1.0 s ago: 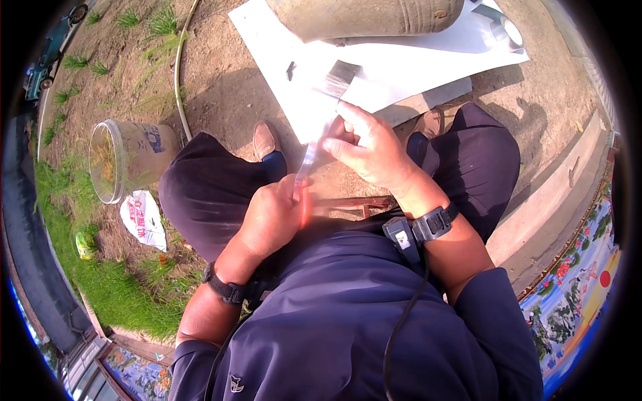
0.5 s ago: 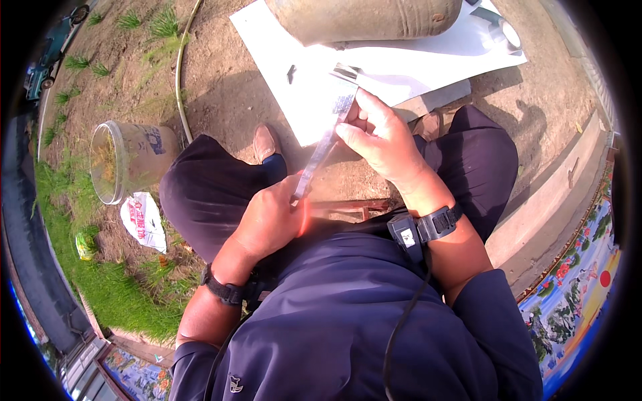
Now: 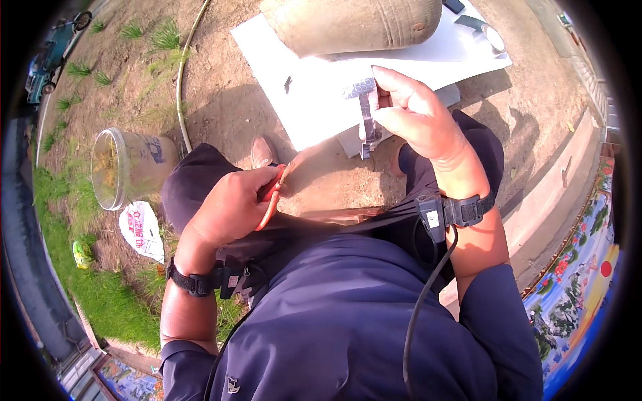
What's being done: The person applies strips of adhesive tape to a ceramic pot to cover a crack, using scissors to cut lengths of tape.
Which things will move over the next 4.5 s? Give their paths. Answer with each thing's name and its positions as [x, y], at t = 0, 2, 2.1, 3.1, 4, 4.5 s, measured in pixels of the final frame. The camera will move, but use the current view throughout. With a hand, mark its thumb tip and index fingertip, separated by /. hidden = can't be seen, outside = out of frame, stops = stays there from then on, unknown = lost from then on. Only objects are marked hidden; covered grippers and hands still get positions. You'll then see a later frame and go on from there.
red-handled scissors: [277, 187] [288, 195] [288, 195] [291, 190] [291, 177] [293, 171]
wide foil tape piece: [361, 105] [336, 137] [336, 137] [324, 141] [321, 133] [323, 131]
left hand: [272, 195]/[279, 175] [292, 217]/[290, 212] [292, 217]/[290, 212] [290, 214]/[295, 198] [292, 202]/[295, 186] [296, 196]/[296, 185]
right hand: [373, 113]/[348, 77] [356, 153]/[326, 134] [355, 153]/[327, 136] [351, 160]/[317, 142] [346, 156]/[313, 135] [349, 146]/[352, 140]

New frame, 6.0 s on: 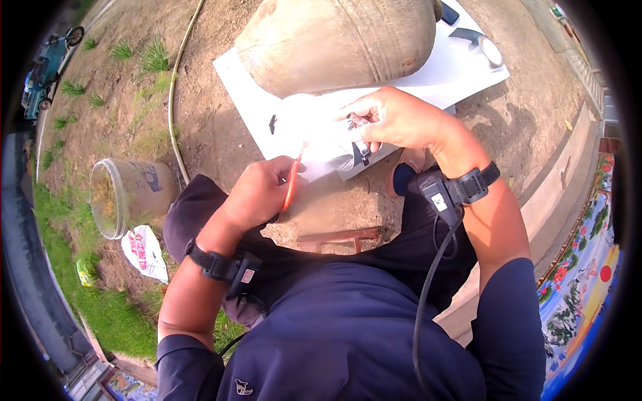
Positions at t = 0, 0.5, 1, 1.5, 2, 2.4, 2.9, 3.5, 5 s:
red-handled scissors: [296, 168] [329, 158] [345, 132] [396, 104] [431, 72] [433, 79] stops
narrow foil tape strip: [359, 135] [383, 138] [403, 125] [442, 103] [472, 90] [469, 85] [410, 114] [346, 173] [325, 179]
wide foil tape piece: [329, 150] [342, 150] [348, 137] [380, 130] [383, 149] [385, 164] stops
thin foil tape offcut: hidden hidden hidden [452, 114] [457, 133] [461, 147] hidden hidden hidden
left hand: [301, 182]/[296, 171] [329, 167]/[317, 160] [342, 153]/[334, 144] [387, 118]/[378, 117] [421, 89]/[408, 74] [417, 95]/[412, 80] [390, 148]/[389, 147] [307, 181]/[308, 182] [313, 175]/[317, 177]
right hand: [355, 134]/[332, 117] [381, 126]/[366, 120] [399, 116]/[385, 109] [448, 89]/[437, 82] [486, 77]/[478, 69] [488, 69]/[475, 64] [432, 81]/[413, 83] [398, 150]/[391, 152] [333, 177]/[338, 170]

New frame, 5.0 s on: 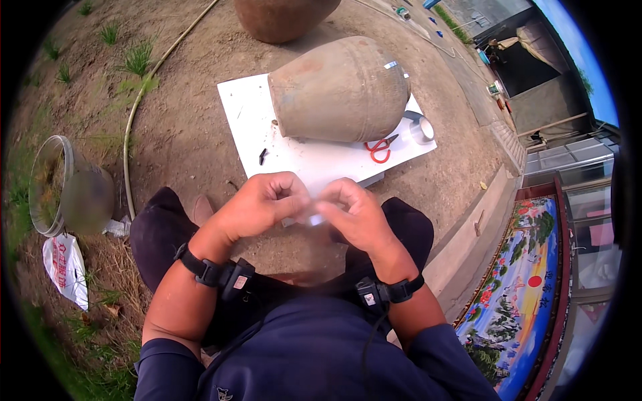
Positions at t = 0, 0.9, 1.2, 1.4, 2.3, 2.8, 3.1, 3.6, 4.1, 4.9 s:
left hand: [305, 200]/[306, 203] [310, 191]/[310, 189] [311, 188]/[310, 185] [311, 190]/[310, 186] [307, 183]/[308, 183] [307, 183]/[308, 183] [306, 183]/[307, 183] [304, 183]/[305, 183] stops
right hand: [319, 205]/[320, 200] [322, 193]/[322, 188] [321, 191]/[318, 189] [321, 192]/[316, 191] [319, 190]/[319, 183] [317, 190]/[317, 184] stops

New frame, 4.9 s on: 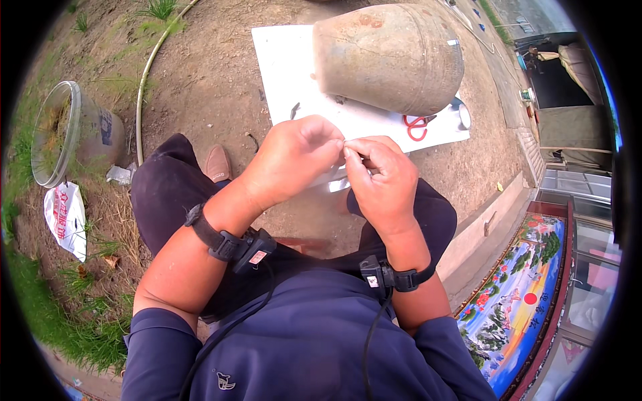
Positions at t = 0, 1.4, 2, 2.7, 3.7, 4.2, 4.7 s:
narrow foil tape strip: [342, 161] [343, 159] [343, 160] [346, 158] [343, 151] [352, 145] [350, 142]

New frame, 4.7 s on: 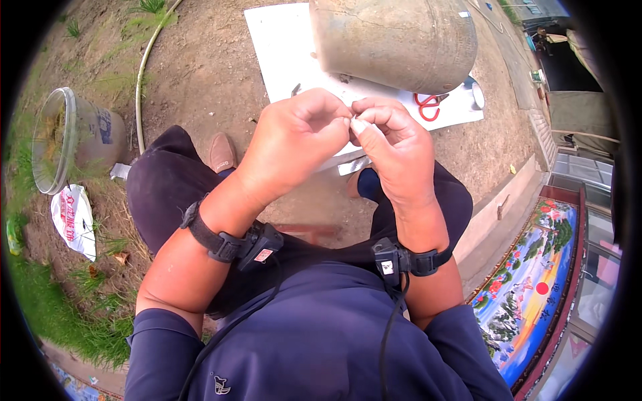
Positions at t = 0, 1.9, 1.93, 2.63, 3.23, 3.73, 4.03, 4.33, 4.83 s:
narrow foil tape strip: [356, 122] [508, 145] [513, 148] [490, 163] [452, 147] [447, 148] [450, 152] [438, 150] [422, 150]
dark tape backing strip: hidden [298, 107] [289, 107] [262, 132] stops
left hand: [344, 121]/[343, 119] [280, 89]/[278, 92] [279, 92]/[278, 93] [270, 87]/[280, 80] [253, 78]/[257, 83] [247, 72]/[252, 73] [246, 74]/[255, 74] [248, 62]/[253, 71] [272, 65]/[269, 57]
right hand: [357, 126]/[356, 123] [538, 167]/[532, 148] [538, 168]/[533, 149] [533, 172]/[527, 155] [507, 155]/[496, 142] [496, 151]/[486, 143] [491, 153]/[481, 145] [488, 152]/[478, 142] [466, 146]/[460, 142]

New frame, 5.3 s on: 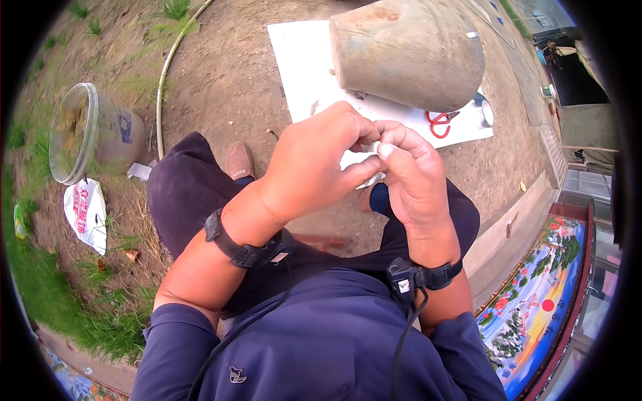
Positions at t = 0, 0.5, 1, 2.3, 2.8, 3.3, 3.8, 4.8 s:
narrow foil tape strip: [371, 148] [374, 142] [359, 141] [375, 63] [374, 44] [374, 34] [374, 35] [369, 46]
left hand: [376, 156]/[369, 140] [364, 143]/[364, 135] [362, 126]/[358, 119] [334, 49]/[332, 50] [334, 37]/[334, 42] [336, 33]/[336, 41] stops
right hand: [383, 145]/[379, 148] [392, 142]/[375, 133] [355, 158]/[341, 137] [420, 76]/[414, 75] [415, 42]/[418, 48] [410, 24]/[412, 33] [412, 27]/[412, 38] [409, 53]/[416, 65]

